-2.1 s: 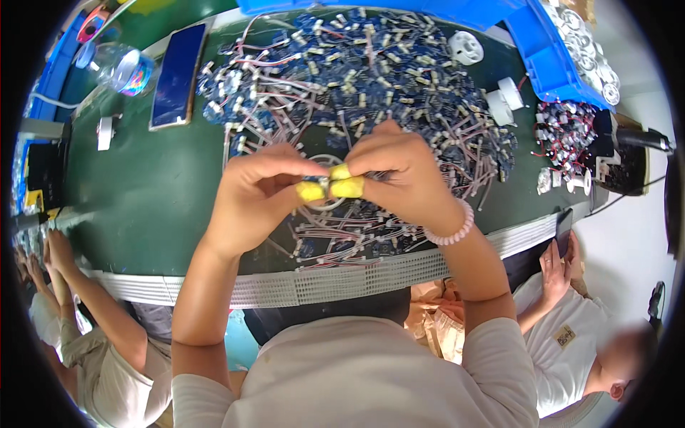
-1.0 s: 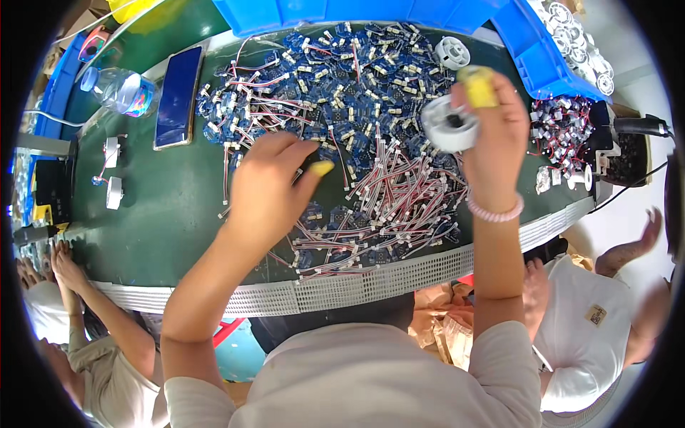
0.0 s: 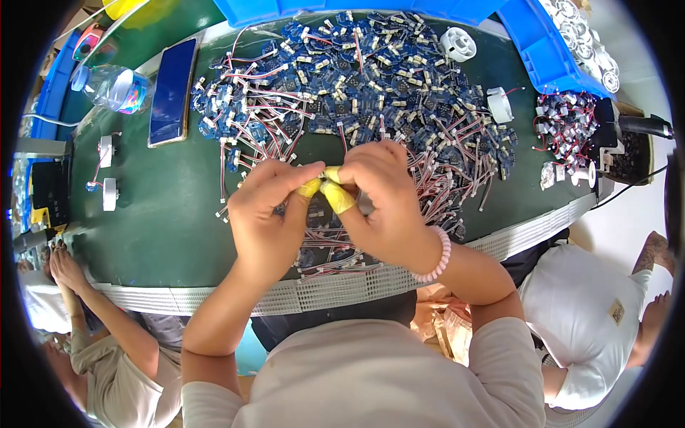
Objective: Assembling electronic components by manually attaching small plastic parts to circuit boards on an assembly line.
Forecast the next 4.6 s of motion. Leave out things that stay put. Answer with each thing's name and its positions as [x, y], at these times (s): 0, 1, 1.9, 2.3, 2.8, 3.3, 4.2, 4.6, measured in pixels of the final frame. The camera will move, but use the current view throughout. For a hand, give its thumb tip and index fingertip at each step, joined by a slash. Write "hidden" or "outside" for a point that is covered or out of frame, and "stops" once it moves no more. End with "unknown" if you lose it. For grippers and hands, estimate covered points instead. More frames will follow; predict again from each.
round white plastic housing: [362, 201] [330, 179] [325, 185] [324, 196] [131, 175] [119, 173] stops
round white plastic housing: [499, 105] [499, 105] [499, 105] [499, 105] [500, 103] [403, 148] [367, 185] hidden
small blue circuit board: [319, 175] [293, 163] [302, 163] [301, 174] [123, 173] hidden hidden hidden
left hand: [309, 185]/[322, 165] [300, 177]/[301, 151] [301, 177]/[303, 152] [301, 187]/[305, 168] [122, 186]/[113, 171] [305, 139]/[323, 120] [311, 178]/[315, 160] [322, 171]/[332, 157]
right hand: [335, 193]/[336, 184] [348, 167]/[337, 151] [330, 172]/[327, 160] [327, 182]/[323, 172] [508, 82]/[510, 82] [402, 110]/[389, 94] [343, 180]/[339, 160] [352, 177]/[350, 164]

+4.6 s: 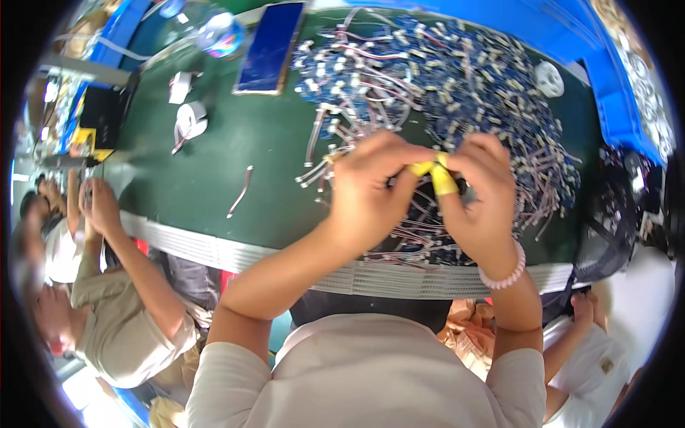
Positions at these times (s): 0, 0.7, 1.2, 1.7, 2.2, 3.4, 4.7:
round white plastic housing: hidden hidden hidden [409, 197] [402, 197] [394, 190] hidden
small blue circuit board: hidden hidden hidden [407, 163] [398, 168] [398, 176] hidden
left hand: [411, 164]/[428, 154] [414, 150]/[416, 133] [394, 150]/[405, 139] [401, 171]/[409, 158] [394, 176]/[406, 162] [382, 177]/[402, 168] [232, 139]/[216, 104]
right hand: [439, 178]/[442, 164] [233, 223]/[239, 218] [380, 114]/[372, 86] [425, 179]/[425, 175] [416, 185]/[418, 171] [411, 190]/[416, 181] [522, 182]/[531, 174]

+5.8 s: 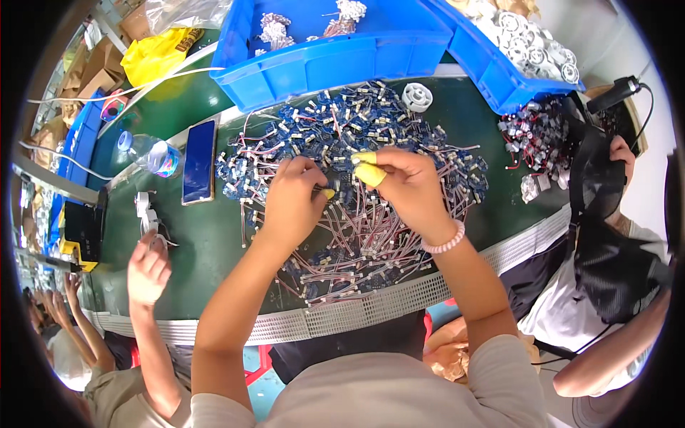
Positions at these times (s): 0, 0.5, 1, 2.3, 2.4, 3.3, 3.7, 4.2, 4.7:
small blue circuit board: [331, 185] [323, 222] [334, 240] hidden hidden hidden hidden hidden hidden
red and white connector wire: hidden hidden hidden hidden hidden [399, 152] [326, 212] [327, 212] [323, 220]
left hand: [318, 194]/[320, 183] [322, 236]/[325, 213] [327, 247]/[333, 232] [307, 216]/[320, 194] [313, 209]/[325, 188] [307, 218]/[317, 204] [310, 224]/[307, 199] [311, 231]/[313, 212] [312, 230]/[311, 211]
right hand: [364, 177]/[357, 160] [343, 228]/[346, 219] [350, 246]/[348, 237] [358, 183]/[358, 167] [356, 184]/[355, 170] [400, 166]/[396, 155] [334, 219]/[334, 209] [338, 216]/[339, 205] [338, 224]/[333, 213]

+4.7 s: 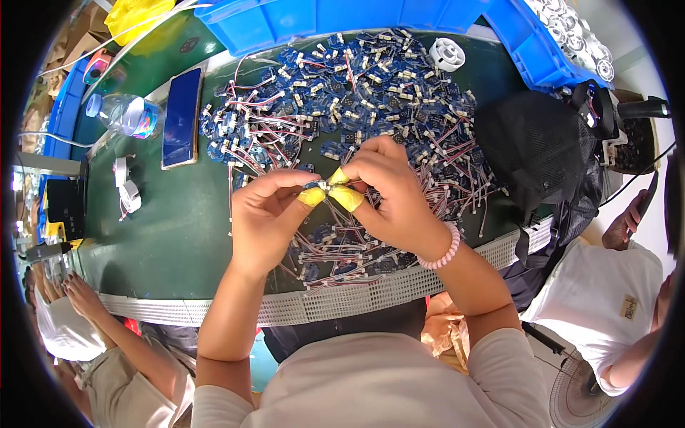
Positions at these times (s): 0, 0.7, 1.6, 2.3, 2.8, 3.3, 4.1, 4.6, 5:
small blue circuit board: [315, 185] [327, 214] [326, 213] [233, 120] hidden hidden hidden hidden hidden
small blue circuit board: hidden hidden hidden hidden hidden [248, 156] [144, 155] [293, 171] [309, 176]
red and white connector wire: [329, 187] [338, 218] [340, 222] [269, 132] hidden hidden hidden hidden hidden
left hand: [314, 199]/[314, 176] [322, 222]/[332, 206] [325, 228]/[330, 206] [229, 133]/[225, 114] [235, 140]/[231, 124] [254, 168]/[252, 144] [151, 162]/[135, 150] [298, 181]/[297, 153] [308, 189]/[311, 166]
right hand: [346, 193]/[343, 181] [349, 219]/[349, 209] [348, 225]/[346, 215] [366, 191]/[360, 149] [354, 182]/[346, 153] [273, 164]/[270, 153] [261, 224]/[257, 221] [329, 182]/[325, 167] [337, 193]/[332, 176]

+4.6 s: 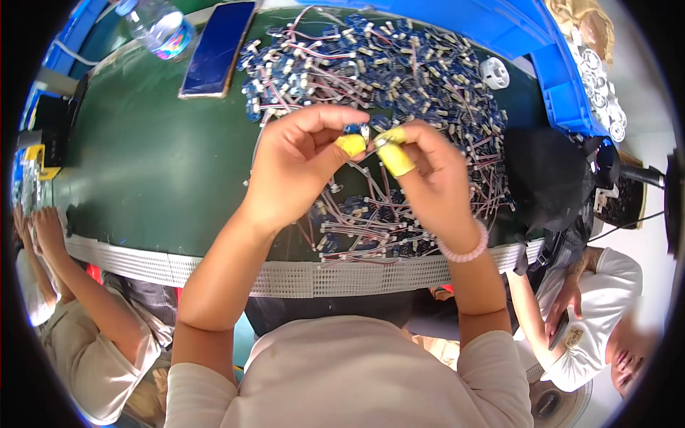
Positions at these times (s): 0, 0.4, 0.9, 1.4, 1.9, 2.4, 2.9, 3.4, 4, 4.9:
small blue circuit board: [355, 131] [364, 141] [355, 141] [361, 139] [364, 149] [321, 72] hidden hidden hidden hidden
small blue circuit board: hidden hidden hidden hidden hidden hidden hidden [386, 141] [373, 144] hidden
red and white connector wire: [372, 149] [375, 156] [372, 177] [375, 156] [376, 163] [364, 80] hidden hidden hidden hidden
left hand: [358, 143]/[365, 115] [357, 154]/[370, 132] [352, 161]/[356, 135] [357, 156]/[366, 131] [356, 154]/[370, 135] [312, 83]/[318, 56] [351, 156]/[371, 135] [376, 164]/[385, 142] [367, 157]/[373, 134] [292, 54]/[284, 23]
right hand: [384, 153]/[386, 137] [386, 166]/[387, 148] [385, 168]/[382, 156] [388, 157]/[390, 140] [386, 166]/[391, 152] [385, 124]/[402, 98] [397, 150]/[399, 139] [402, 148]/[398, 134] [390, 166]/[399, 145] [385, 181]/[401, 164]

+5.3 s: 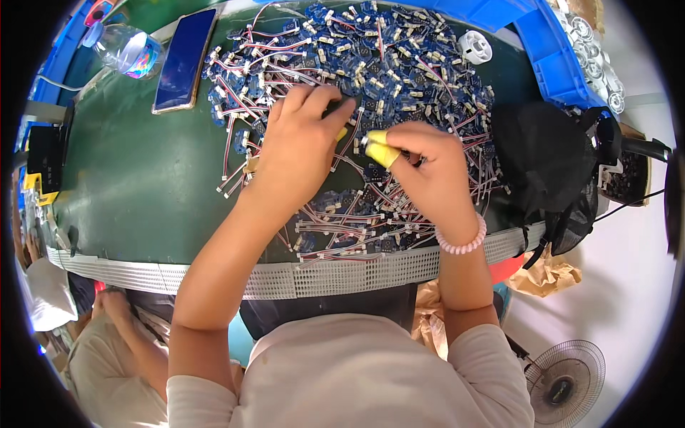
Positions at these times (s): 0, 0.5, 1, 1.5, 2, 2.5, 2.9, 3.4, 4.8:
small blue circuit board: hidden [326, 147] [336, 132] [335, 136] [337, 146] [240, 47] hidden hidden hidden
red and white connector wire: [365, 141] [373, 127] [366, 143] [371, 147] [371, 159] [282, 48] [200, 68] stops
red and white connector wire: hidden hidden hidden hidden hidden hidden [325, 159] [385, 117] [343, 166]
left hand: [329, 134]/[351, 110] [324, 152]/[334, 142] [329, 149]/[332, 116] [330, 151]/[338, 125] [327, 157]/[338, 137] [233, 63]/[236, 38] [301, 191]/[314, 174] [322, 219]/[331, 200] [323, 165]/[333, 147]
right hand: [381, 154]/[380, 142] [381, 142]/[378, 125] [355, 153]/[360, 137] [357, 160]/[363, 142] [356, 168]/[364, 156] [355, 142]/[357, 122] [336, 152]/[335, 144] [387, 129]/[386, 116] [352, 173]/[350, 158]

